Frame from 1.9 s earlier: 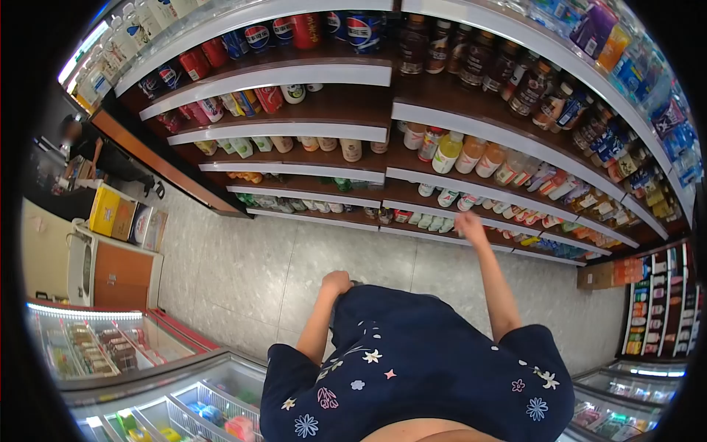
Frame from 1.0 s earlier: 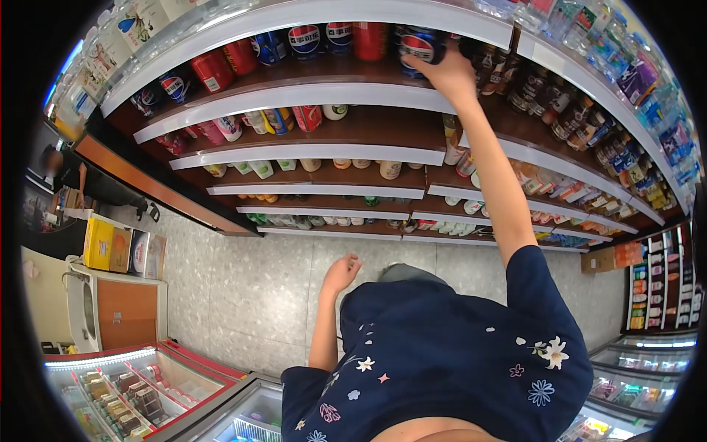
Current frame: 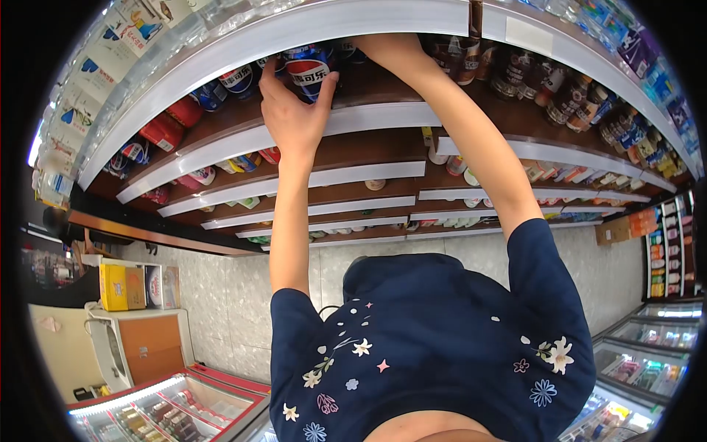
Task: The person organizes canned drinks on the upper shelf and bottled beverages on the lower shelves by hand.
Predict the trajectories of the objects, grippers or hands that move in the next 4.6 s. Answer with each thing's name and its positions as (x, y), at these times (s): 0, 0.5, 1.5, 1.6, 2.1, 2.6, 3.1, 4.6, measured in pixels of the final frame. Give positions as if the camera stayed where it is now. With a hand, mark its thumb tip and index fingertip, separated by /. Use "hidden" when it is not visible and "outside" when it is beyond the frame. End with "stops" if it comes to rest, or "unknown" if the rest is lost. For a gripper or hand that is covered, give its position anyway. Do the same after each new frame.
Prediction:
blue Pepsi can: (309, 72) (245, 89) (257, 89) (259, 88) (269, 80) (330, 56) (331, 50) hidden
blue Pepsi can: (351, 49) (355, 66) (377, 43) (377, 43) hidden hidden hidden hidden
blue Pepsi can: (237, 80) (237, 80) (237, 80) (237, 80) (237, 80) (237, 80) (237, 94) (221, 98)
red herbal tea can: (309, 55) (309, 55) (320, 62) (316, 63) (404, 62) (415, 57) stops
left hand: (335, 75)/(276, 59) (269, 89)/(223, 76) (278, 113)/(246, 97) (280, 110)/(253, 93) (296, 89)/(253, 72) (348, 58)/(312, 39) (247, 79)/(212, 86) (241, 105)/(187, 100)
right hand: (330, 24)/(337, 1) (328, 45)/(362, 16) (303, 42)/(311, 24) (296, 48)/(304, 35) (397, 58)/(422, 42) (439, 48)/(462, 40) (364, 90)/(367, 77) (294, 33)/(302, 16)

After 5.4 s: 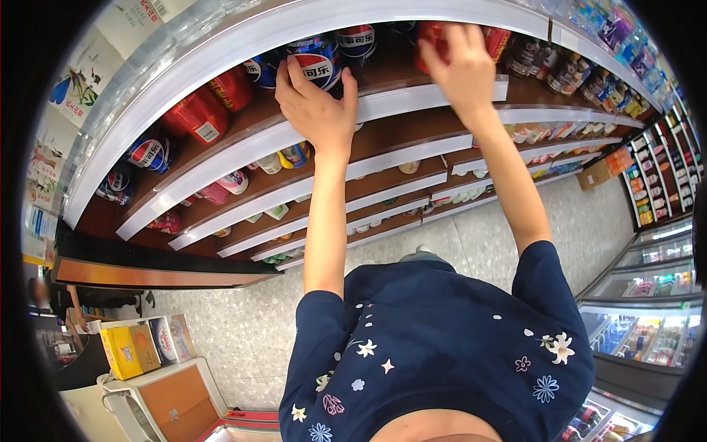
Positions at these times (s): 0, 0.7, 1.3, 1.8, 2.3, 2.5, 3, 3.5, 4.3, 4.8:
blue Pepsi can: (315, 64) (315, 64) (349, 56) (398, 41) (398, 40) (398, 40) (398, 40) (398, 40) (398, 40) hidden
red herbal tea can: (232, 88) (232, 88) (232, 88) (232, 88) (232, 88) (232, 88) (234, 89) (235, 89) (314, 65) (362, 49)
blue Pepsi can: (262, 71) (262, 71) (262, 71) (262, 71) (262, 71) (279, 70) (269, 74) stops
left hand: (348, 70)/(291, 56) (346, 72)/(291, 57) (372, 66)/(321, 45) (416, 42)/(381, 29) (392, 31)/(368, 19) (335, 47)/(292, 40) (271, 58)/(222, 51) (255, 62)/(217, 54) (322, 74)/(298, 64) (355, 67)/(344, 34)
right hand: (422, 40)/(441, 27) (356, 51)/(353, 33) (414, 85)/(418, 82) (466, 79)/(468, 78) (491, 78)/(493, 79) (498, 85)/(499, 85) (484, 95)/(483, 94) (396, 111)/(395, 111) (343, 108)/(355, 84) (353, 64)/(379, 33)

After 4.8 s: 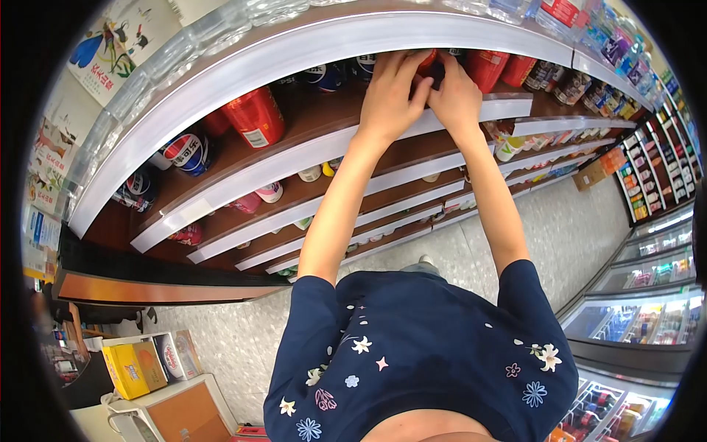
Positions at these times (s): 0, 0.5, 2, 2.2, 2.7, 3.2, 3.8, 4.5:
red herbal tea can: (429, 65) (404, 66) hidden hidden hidden hidden hidden (406, 62)
red herbal tea can: (254, 117) (254, 117) (447, 73) (458, 71) (455, 69) (453, 66) (447, 67) (447, 69)
red herbal tea can: (217, 123) (217, 123) (217, 123) (217, 123) (217, 123) (217, 123) (217, 123) (243, 105)
left hand: (431, 83)/(427, 51) (328, 97)/(316, 88) (446, 73)/(422, 55) (454, 64)/(436, 53) (456, 63)/(433, 57) (465, 76)/(436, 56) (463, 77)/(431, 58) (281, 80)/(228, 72)
right hand: (416, 78)/(441, 52) (406, 59)/(428, 54) (493, 96)/(494, 92) (506, 96)/(508, 92) (490, 81)/(508, 60) (492, 75)/(521, 56) (499, 101)/(503, 93) (393, 112)/(394, 100)

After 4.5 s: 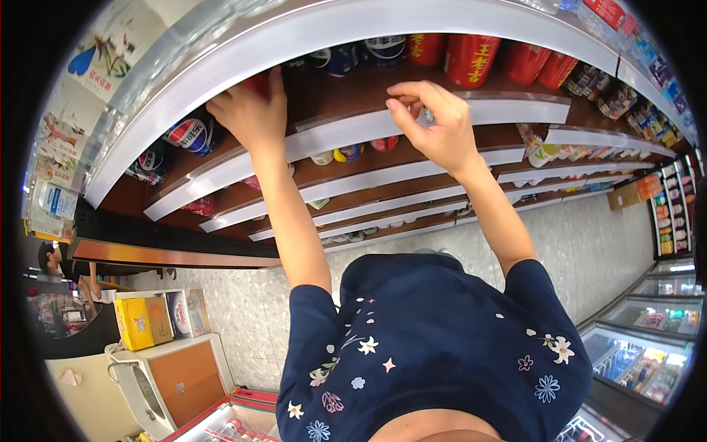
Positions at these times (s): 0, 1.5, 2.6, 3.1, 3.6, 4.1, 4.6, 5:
red herbal tea can: (257, 85) (224, 119) (246, 107) (342, 70) (333, 64) stops
blue Pepsi can: (334, 60) (289, 69) hidden (264, 88) stops
dark blue patterned Pepsi can: (191, 135) (191, 135) (191, 135) (191, 135) (191, 135) (190, 136) (247, 109) (322, 83)
left hand: (280, 66)/(224, 61) (226, 133)/(179, 128) (253, 125)/(208, 110) (348, 54)/(311, 34) (277, 81)/(245, 80) (215, 122)/(170, 139) (270, 118)/(225, 106) (327, 118)/(293, 84)
right hand: (393, 105)/(394, 92) (285, 86)/(310, 47) (276, 80)/(295, 77) (390, 99)/(388, 87) (391, 118)/(387, 110) (340, 147)/(334, 142) (310, 144)/(313, 135) (343, 109)/(373, 78)

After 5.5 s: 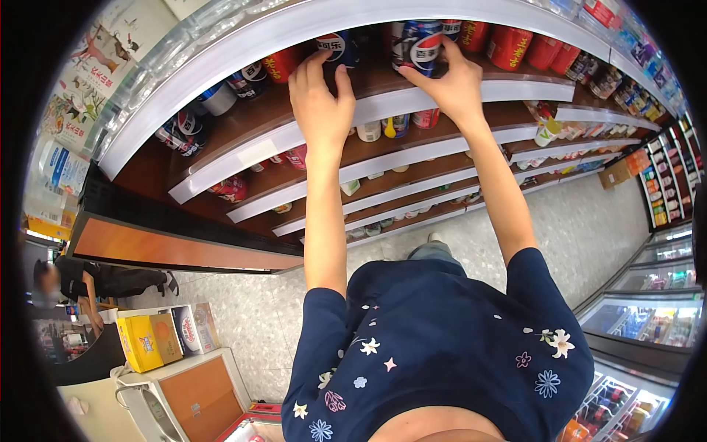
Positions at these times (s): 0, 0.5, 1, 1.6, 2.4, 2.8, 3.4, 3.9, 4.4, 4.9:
dark blue patterned Pepsi can: (418, 48) (455, 43) (446, 44) stops
dark blue patterned Pepsi can: (247, 80) (247, 80) (244, 78) (248, 88) (390, 44) stops
blue and silver can: (217, 98) (217, 98) (217, 98) (217, 98) (217, 98) (218, 88) (247, 86) (295, 75) stops
black Pepsi can: (181, 133) (181, 133) (181, 133) (181, 133) (181, 133) (181, 133) (181, 133) (181, 133) (186, 124) (226, 89)
left hand: (342, 67)/(332, 51) (339, 61)/(318, 51) (257, 56)/(235, 44) (277, 82)/(226, 73) (403, 44)/(359, 17) (235, 67)/(204, 60) (258, 78)/(225, 79) (262, 91)/(208, 92) (211, 118)/(170, 132) (240, 88)/(205, 90)
right hand: (402, 72)/(434, 39) (431, 56)/(472, 33) (439, 52)/(469, 30) (447, 48)/(465, 35) stops

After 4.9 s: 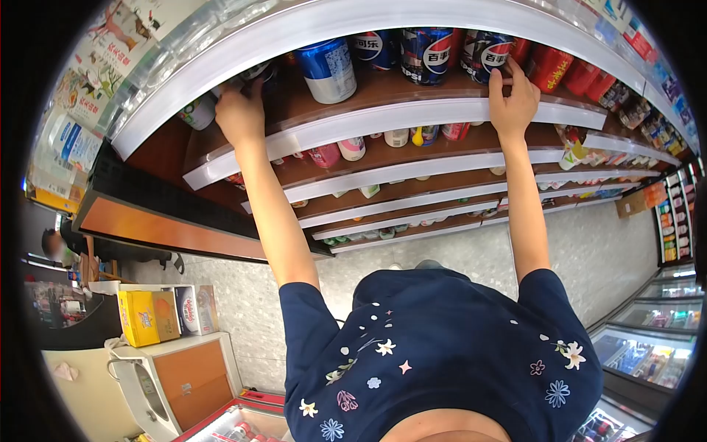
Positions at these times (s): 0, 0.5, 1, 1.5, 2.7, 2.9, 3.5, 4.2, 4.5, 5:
dark blue patterned Pepsi can: (426, 54) (426, 54) (426, 54) (428, 52) (297, 67) (289, 79) stops
blue and silver can: (327, 71) (318, 65) (252, 88) (233, 92) (228, 93) (229, 91) (249, 95) stops
white and green drink bottle: hidden hidden hidden hidden hidden (479, 120) (479, 120) (482, 117) (498, 124) hidden
left hand: (268, 77)/(230, 76) (360, 73)/(277, 56) (272, 91)/(220, 94) (292, 78)/(230, 78) (302, 82)/(241, 70) (281, 85)/(237, 72) (440, 148)/(434, 134) (461, 130)/(428, 117) (443, 142)/(421, 129) (437, 143)/(416, 133)
right hand: (492, 71)/(504, 57) (493, 71)/(506, 58) (494, 72)/(507, 59) (429, 74)/(455, 45) (322, 103)/(321, 70) (385, 149)/(384, 141) (511, 170)/(514, 162) (480, 111)/(486, 93) (502, 125)/(506, 101) (535, 100)/(538, 91)

